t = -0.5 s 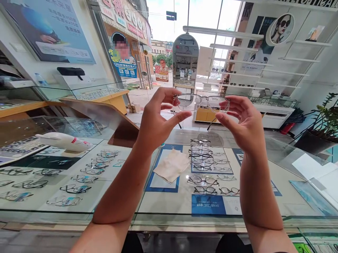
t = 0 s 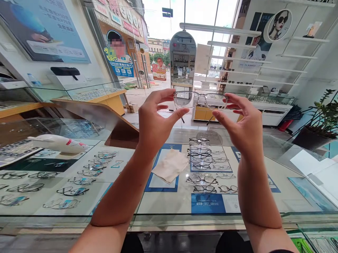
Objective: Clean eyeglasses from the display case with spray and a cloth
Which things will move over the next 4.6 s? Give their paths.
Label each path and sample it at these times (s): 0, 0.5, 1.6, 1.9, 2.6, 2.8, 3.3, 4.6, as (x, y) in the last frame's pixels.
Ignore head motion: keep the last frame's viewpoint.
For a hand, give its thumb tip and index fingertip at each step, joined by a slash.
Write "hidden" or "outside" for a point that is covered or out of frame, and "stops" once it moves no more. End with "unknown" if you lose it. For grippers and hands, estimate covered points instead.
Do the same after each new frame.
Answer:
left hand: (190, 109)/(176, 91) (192, 109)/(178, 91) (182, 113)/(172, 97) (181, 112)/(171, 97) (189, 112)/(174, 96) (190, 112)/(175, 97) (187, 109)/(172, 88) (192, 109)/(168, 82)
right hand: (213, 111)/(221, 93) (215, 112)/(219, 94) (213, 114)/(214, 94) (213, 114)/(214, 94) (215, 113)/(215, 95) (215, 113)/(214, 96) (216, 111)/(218, 91) (213, 112)/(219, 91)

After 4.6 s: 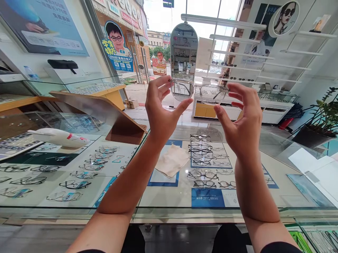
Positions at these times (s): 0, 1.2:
right hand: (217, 108)/(224, 85) (237, 96)/(229, 87)

